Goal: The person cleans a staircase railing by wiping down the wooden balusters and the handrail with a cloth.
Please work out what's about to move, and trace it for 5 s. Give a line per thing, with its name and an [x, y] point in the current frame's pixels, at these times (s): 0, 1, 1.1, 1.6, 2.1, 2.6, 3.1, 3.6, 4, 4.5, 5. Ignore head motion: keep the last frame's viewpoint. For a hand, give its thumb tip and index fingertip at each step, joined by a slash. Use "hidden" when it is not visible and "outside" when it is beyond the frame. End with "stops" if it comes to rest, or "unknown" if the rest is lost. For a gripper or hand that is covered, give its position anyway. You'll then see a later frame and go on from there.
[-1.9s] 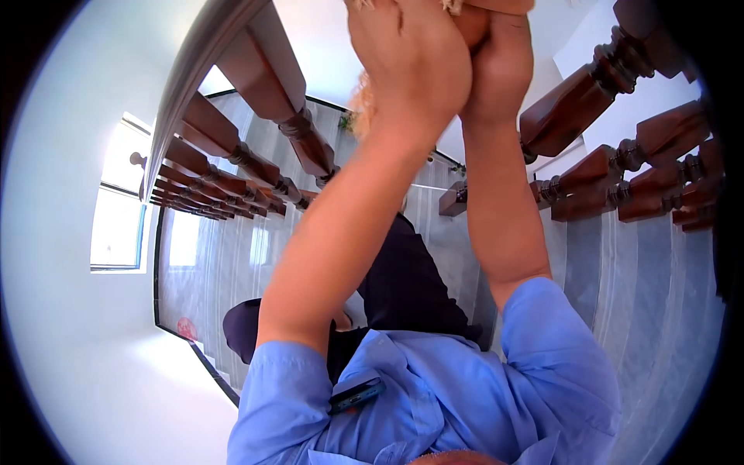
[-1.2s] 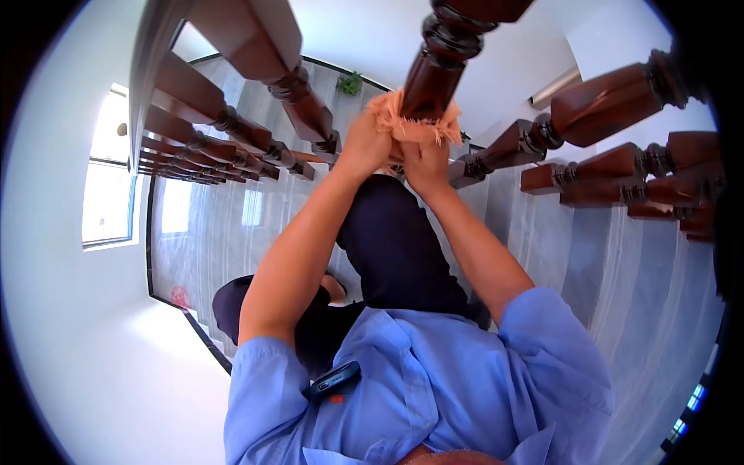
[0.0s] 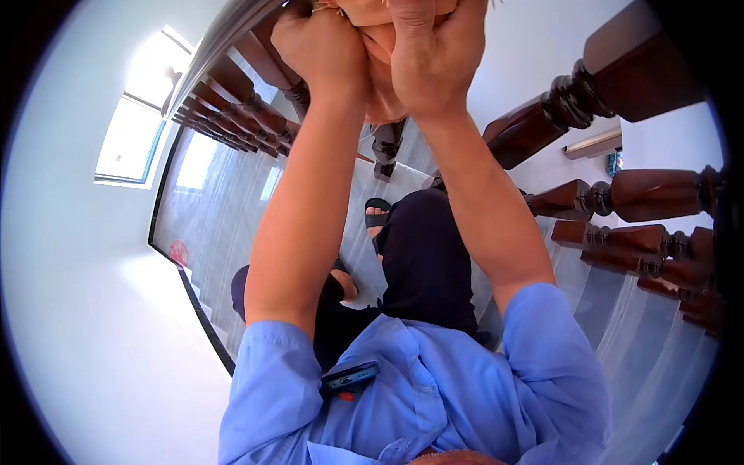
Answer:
orange fringed cloth: [378, 46] [392, 120] [393, 125] [389, 154] [281, 78] [265, 48] [319, 115] [336, 152] [344, 153] [390, 120] [402, 39]
left hand: outside [356, 102]/[379, 94] [358, 112]/[379, 105] [356, 135]/[355, 133] [225, 84]/[228, 82] [240, 53]/[257, 41] [297, 119]/[304, 112] [315, 148]/[322, 147] [305, 124]/[299, 119] [339, 111]/[324, 93] [326, 25]/[324, 8]
right hand: outside [385, 117]/[369, 99] [386, 130]/[368, 112] [396, 159]/[406, 134] [285, 97]/[299, 72] [255, 44]/[284, 12] [318, 115]/[325, 100] [330, 136]/[342, 128] [346, 165]/[361, 120] [449, 112]/[466, 86] outside

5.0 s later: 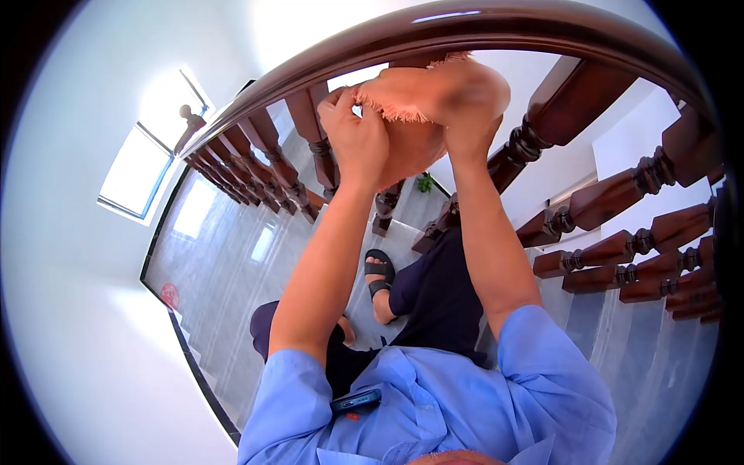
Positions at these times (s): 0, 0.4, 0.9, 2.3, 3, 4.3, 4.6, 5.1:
orange fringed cloth: [413, 110] [407, 89] [414, 108] [568, 110] [517, 143] [419, 86] [407, 138] [396, 183]
left hand: [363, 95]/[361, 82] [371, 72]/[392, 60] [369, 88]/[398, 85] [540, 49]/[517, 43] [498, 131]/[503, 135] [380, 69]/[397, 73] [377, 116]/[393, 118] [372, 163]/[386, 161]
right hand: [454, 70]/[467, 58] [399, 87]/[439, 48] [379, 103]/[433, 82] [606, 109]/[613, 88] [512, 143]/[526, 124] [412, 67]/[434, 42] [385, 130]/[414, 106] [378, 182]/[405, 155]

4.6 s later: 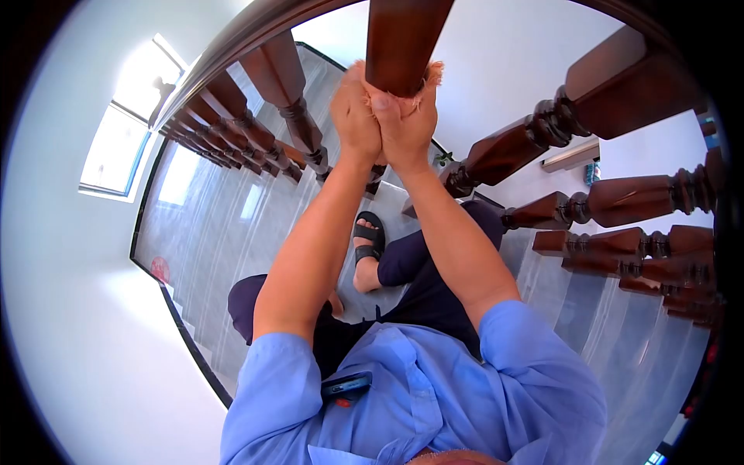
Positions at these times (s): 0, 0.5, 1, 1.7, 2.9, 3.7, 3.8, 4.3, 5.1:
orange fringed cloth: [398, 100] [385, 149] [374, 174] [395, 99] [390, 114] [418, 204] [443, 213] [468, 167] [556, 141]
left hand: [359, 73]/[380, 74] [355, 126]/[373, 122] [347, 156]/[348, 150] [405, 121]/[374, 83] [373, 111]/[380, 100] [389, 191]/[395, 182] [413, 191]/[417, 182] [470, 180]/[469, 151] [536, 136]/[529, 103]
right hand: [369, 91]/[407, 59] [362, 150]/[395, 116] [380, 184]/[387, 170] [432, 57]/[388, 49] [381, 118]/[385, 97] [417, 210]/[423, 205] [440, 227]/[445, 226] [500, 147]/[476, 124] [583, 164]/[573, 132]

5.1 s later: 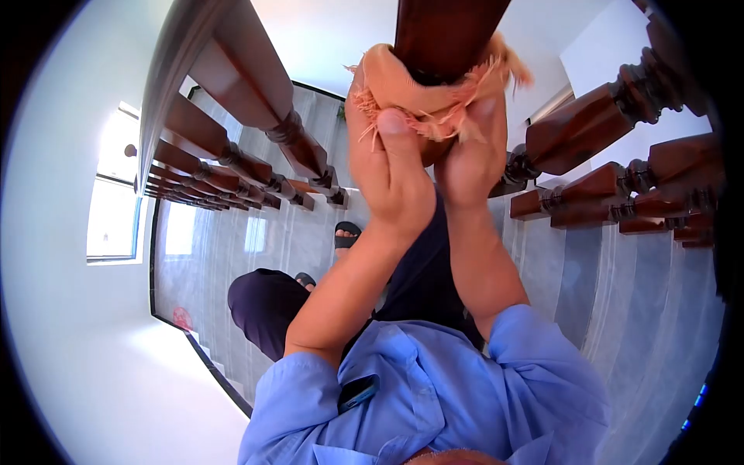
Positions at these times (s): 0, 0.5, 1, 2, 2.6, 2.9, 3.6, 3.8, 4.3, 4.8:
orange fringed cloth: [430, 99] [441, 50] [415, 122] [535, 172] [548, 166] [642, 123] [645, 132] [590, 128] [519, 177] [473, 167]
left hand: [385, 108]/[384, 73] [386, 28]/[396, 7] [387, 109]/[387, 79] [510, 146]/[504, 123] [535, 144]/[533, 120] [631, 116]/[615, 59] unknown
right hand: [480, 111]/[460, 79] [464, 71]/[476, 21] [396, 114]/[420, 72] [539, 185]/[544, 170] [569, 183]/[557, 145] [663, 129]/[640, 91] unknown

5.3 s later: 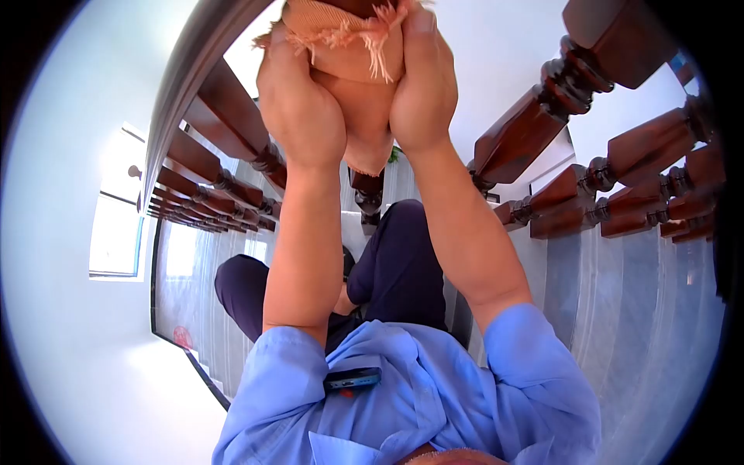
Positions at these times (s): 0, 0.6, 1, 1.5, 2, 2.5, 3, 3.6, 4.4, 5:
orange fringed cloth: [355, 64] [367, 190] [349, 219] [252, 134] [238, 120] [288, 176] [302, 202] [211, 184] [239, 188] [292, 212]
left hand: [287, 48]/[300, 28] [345, 175]/[362, 163] [329, 206]/[329, 196] [191, 136]/[197, 122] [205, 128]/[225, 111] [264, 174]/[277, 162] [284, 195]/[288, 190] [170, 195]/[172, 188] [231, 177]/[240, 172] [255, 196]/[263, 193]
right hand: [415, 20]/[381, 10] [388, 170]/[368, 151] [364, 225]/[373, 209] [269, 124]/[276, 107] [205, 128]/[243, 67] [267, 184]/[291, 144] [297, 207]/[306, 181] [223, 195]/[225, 168] [224, 192]/[231, 170] [301, 224]/[308, 210]

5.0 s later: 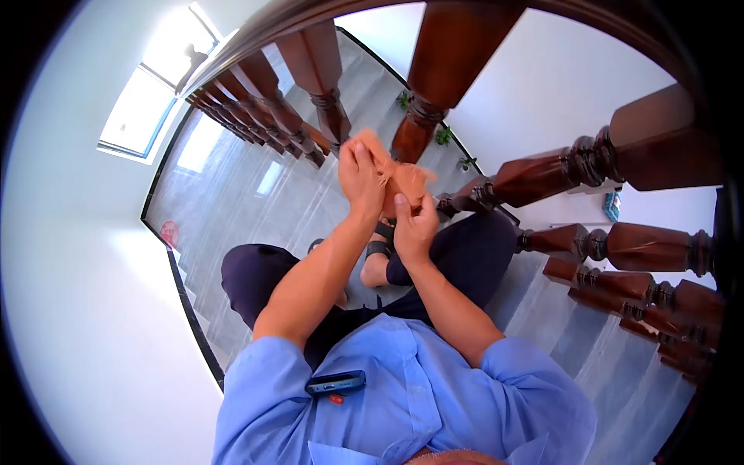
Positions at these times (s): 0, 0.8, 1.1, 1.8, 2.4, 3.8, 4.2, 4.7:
orange fringed cloth: [392, 174] [436, 108] [467, 64] [413, 148] [397, 176] [333, 251] [263, 255] [240, 156]
left hand: [359, 137]/[364, 137] [410, 97]/[398, 65] [398, 34]/[430, 32] [390, 135]/[400, 124] [380, 160]/[376, 158] [301, 237]/[315, 228] [224, 234]/[229, 217] [220, 157]/[224, 157]
right hand: [398, 193]/[408, 180] [467, 97]/[445, 68] [475, 95]/[496, 47] [395, 158]/[416, 131] [393, 187]/[403, 185] [343, 269]/[345, 249] [274, 279]/[263, 259] [261, 181]/[256, 164]

